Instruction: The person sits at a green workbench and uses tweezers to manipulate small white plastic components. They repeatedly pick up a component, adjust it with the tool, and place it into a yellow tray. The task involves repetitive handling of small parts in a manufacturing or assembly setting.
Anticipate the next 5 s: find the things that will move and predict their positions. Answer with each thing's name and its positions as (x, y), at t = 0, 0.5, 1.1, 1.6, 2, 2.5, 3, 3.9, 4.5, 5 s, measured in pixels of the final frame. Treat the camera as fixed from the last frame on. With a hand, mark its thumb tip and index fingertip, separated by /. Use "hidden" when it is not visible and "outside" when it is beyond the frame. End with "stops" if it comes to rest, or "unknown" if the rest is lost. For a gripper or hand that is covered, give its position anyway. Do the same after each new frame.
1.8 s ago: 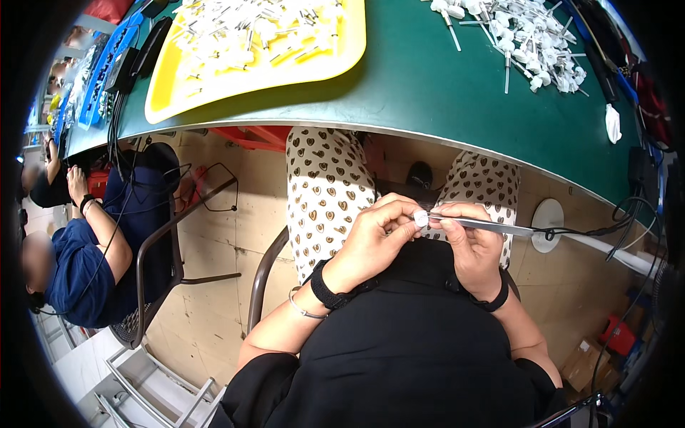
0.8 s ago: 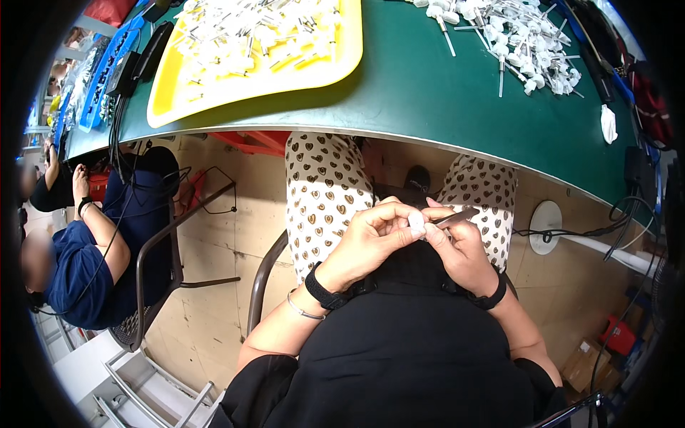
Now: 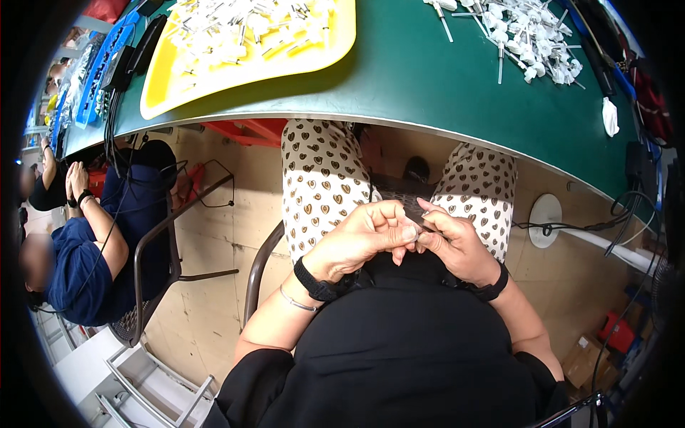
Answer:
metal tweezers: (427, 223) (470, 189) (471, 222) (467, 226) (471, 222) (477, 217) (433, 215) (441, 249) (456, 215) (486, 209)
white plastic component with tube: (413, 231) (415, 218) (409, 210) (410, 210) (412, 211) (411, 212) (402, 208) (411, 240) (409, 214) (411, 216)
left hand: (410, 228)/(415, 230) (420, 233)/(419, 212) (410, 218)/(408, 208) (410, 219)/(408, 210) (408, 219)/(409, 208) (413, 219)/(411, 213) (412, 219)/(411, 207) (406, 238)/(411, 238) (415, 228)/(412, 213) (414, 229)/(422, 210)
right hand: (417, 236)/(414, 235) (451, 208)/(433, 200) (439, 225)/(437, 201) (433, 224)/(433, 206) (437, 222)/(433, 210) (449, 215)/(443, 203) (420, 218)/(418, 203) (413, 247)/(417, 243) (438, 211)/(428, 201) (465, 208)/(456, 202)

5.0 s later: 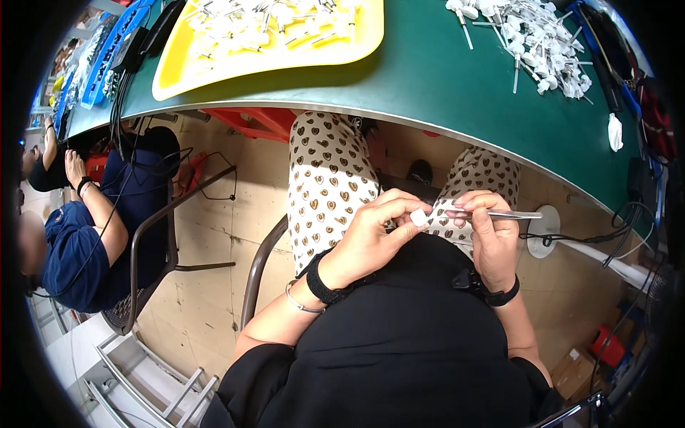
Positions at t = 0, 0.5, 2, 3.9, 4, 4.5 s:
metal tweezers: (493, 214) hidden (452, 244) (481, 231) (480, 233) (477, 239)
white plastic component with tube: (418, 217) (419, 228) (433, 224) (424, 219) stops
left hand: (421, 230)/(430, 212) (429, 242)/(442, 218) (425, 239)/(432, 219) (421, 226)/(421, 218) stops
right hand: (473, 212)/(464, 206) (428, 234)/(423, 224) (425, 225)/(427, 211) (442, 227)/(450, 215) stops

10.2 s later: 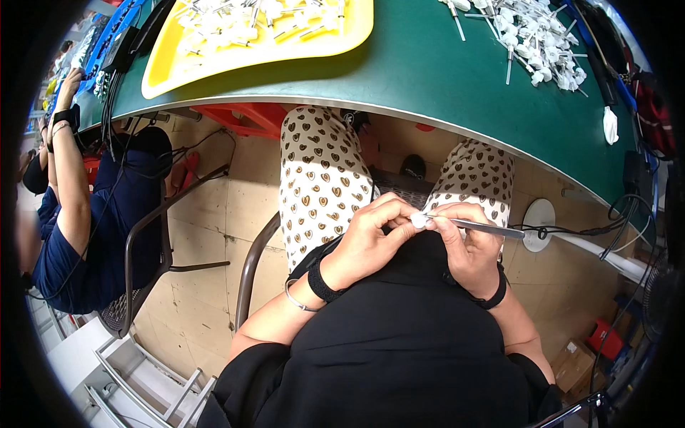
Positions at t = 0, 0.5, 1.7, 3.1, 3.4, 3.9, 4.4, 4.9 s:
metal tweezers: (475, 226) (476, 226) (475, 224) (482, 225) (490, 224) (494, 222) (500, 222) (456, 214)
white plastic component with tube: (420, 219) (419, 219) (420, 221) (416, 218) (416, 216) (416, 211) (441, 184) (429, 209)
left hand: (417, 227)/(418, 220) (415, 224)/(418, 217) (416, 228)/(420, 219) (416, 223)/(419, 216) (410, 222)/(418, 208) (414, 221)/(420, 198) (436, 205)/(445, 165) (432, 223)/(442, 199)
right hand: (434, 220)/(438, 214) (435, 222)/(440, 213) (435, 221)/(438, 215) (444, 225)/(448, 212) (449, 223)/(455, 209) (455, 220)/(461, 208) (469, 216)/(467, 208) (433, 224)/(427, 216)

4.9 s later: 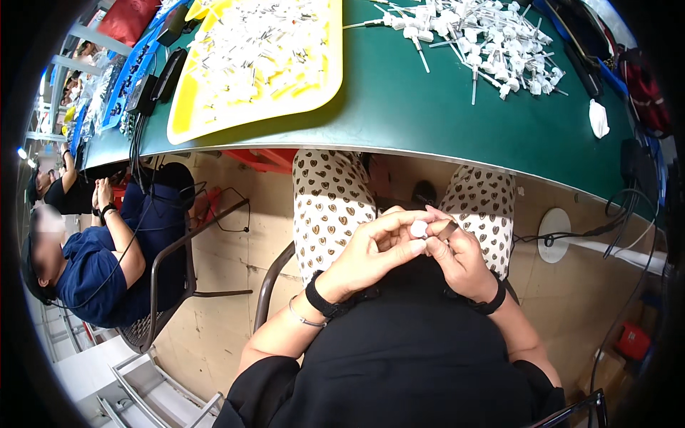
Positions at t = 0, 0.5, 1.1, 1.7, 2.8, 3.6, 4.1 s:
metal tweezers: (446, 231) (432, 224) (485, 240) (483, 233) (466, 227) stops
white plastic component with tube: (418, 229) (414, 243) (206, 31) hidden hidden hidden hidden
white plastic component with tube: (412, 34) (412, 34) (412, 34) hidden (409, 225) (411, 231) (412, 233)
left hand: (419, 240)/(429, 219) (412, 235)/(418, 240) (196, 37)/(209, 34) (426, 43)/(398, 38) (407, 233)/(413, 223) (409, 237)/(416, 228) (410, 239)/(417, 229)
right hand: (425, 243)/(420, 236) (419, 249)/(424, 248) (457, 244)/(447, 218) (455, 240)/(447, 227) (436, 232)/(435, 216) (428, 229)/(429, 219) (432, 227)/(433, 219)

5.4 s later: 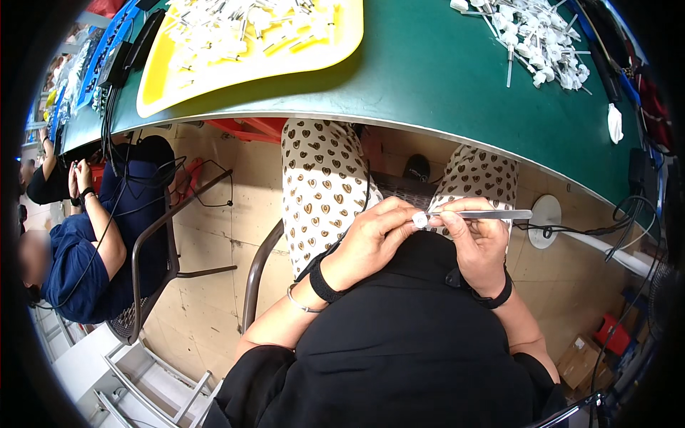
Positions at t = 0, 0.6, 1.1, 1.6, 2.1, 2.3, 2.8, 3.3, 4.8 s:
metal tweezers: (479, 214) (476, 213) (477, 230) (474, 229) (473, 231) (476, 226) (475, 222) stops
right hand: (444, 214)/(443, 210) (438, 216)/(438, 212) (435, 226)/(440, 215) (433, 225)/(438, 218) (434, 226)/(437, 216) (436, 223)/(438, 215) (437, 220)/(439, 212) stops

